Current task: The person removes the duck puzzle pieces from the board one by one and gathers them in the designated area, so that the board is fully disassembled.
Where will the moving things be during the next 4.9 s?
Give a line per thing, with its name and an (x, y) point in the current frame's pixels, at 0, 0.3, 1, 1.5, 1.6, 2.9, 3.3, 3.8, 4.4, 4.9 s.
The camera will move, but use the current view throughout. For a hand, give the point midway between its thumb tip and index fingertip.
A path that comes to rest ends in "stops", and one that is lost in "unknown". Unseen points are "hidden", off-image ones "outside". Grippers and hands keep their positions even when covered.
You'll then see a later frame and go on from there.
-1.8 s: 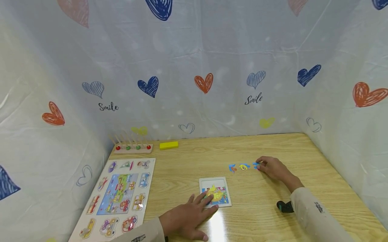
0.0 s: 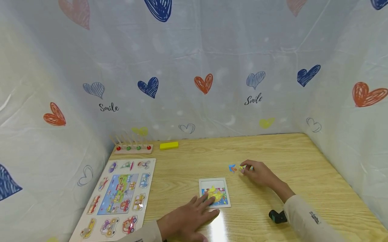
blue, orange and yellow puzzle piece: (206, 192) (206, 192) (206, 192) (206, 192) (206, 192) (206, 192) (206, 192) (206, 191) (206, 191) (210, 184)
right hand: (240, 169) (223, 180) (210, 190) (209, 192) (209, 192) (208, 193) (208, 193) (206, 193) (204, 192) (210, 188)

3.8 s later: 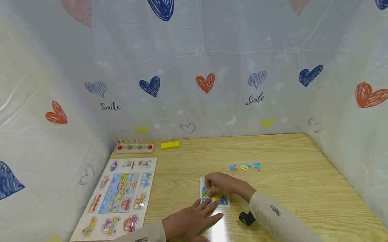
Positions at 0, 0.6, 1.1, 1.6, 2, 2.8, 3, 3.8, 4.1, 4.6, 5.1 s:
blue, orange and yellow puzzle piece: (207, 191) (207, 190) (211, 184) (218, 180) (226, 178) (238, 181) stops
right hand: (207, 193) (205, 192) (211, 187) (216, 180) (225, 177) (237, 181) stops

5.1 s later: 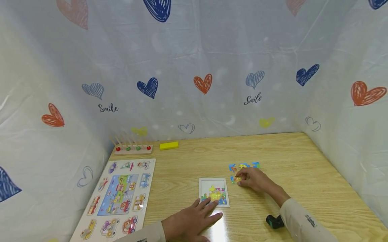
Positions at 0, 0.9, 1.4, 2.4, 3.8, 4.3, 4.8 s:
right hand: (235, 182) (230, 179) (220, 183) (213, 191) (211, 190) stops

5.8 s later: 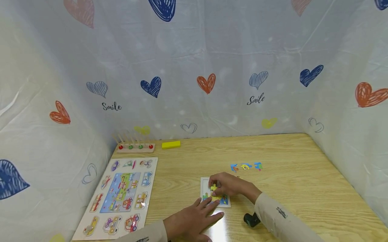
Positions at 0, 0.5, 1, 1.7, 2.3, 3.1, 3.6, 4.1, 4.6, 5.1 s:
yellow puzzle piece: (214, 190) (214, 189) (217, 184) (227, 180) (239, 182) (250, 179) stops
right hand: (210, 193) (210, 190) (214, 186) (223, 179) (236, 178) (248, 175) (249, 181) (250, 181) (245, 178) (227, 183)

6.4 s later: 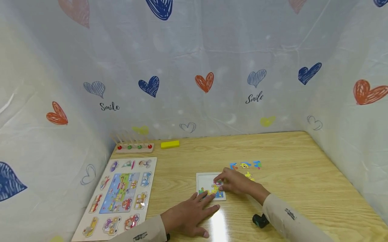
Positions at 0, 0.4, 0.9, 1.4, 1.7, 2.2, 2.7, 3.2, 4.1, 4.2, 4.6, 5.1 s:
pink and yellow puzzle piece: (218, 184) (218, 184) (218, 184) (218, 184) (218, 184) (217, 185) (217, 184) (222, 179) (241, 177) (244, 178) (255, 177) (261, 178)
right hand: (215, 186) (216, 187) (214, 187) (215, 187) (215, 187) (214, 186) (216, 187) (219, 183) (239, 177) (242, 176) (254, 176) (262, 177)

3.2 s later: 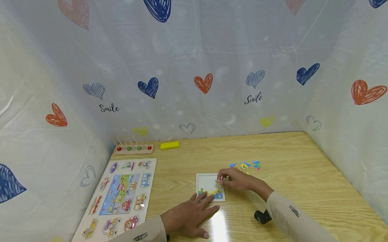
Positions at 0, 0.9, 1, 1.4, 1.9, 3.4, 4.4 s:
pink and yellow puzzle piece: (222, 179) (241, 178) (244, 178) (255, 178) (261, 178) (261, 178) hidden
right hand: (218, 184) (239, 177) (242, 177) (254, 176) (261, 177) (260, 178) (240, 177)

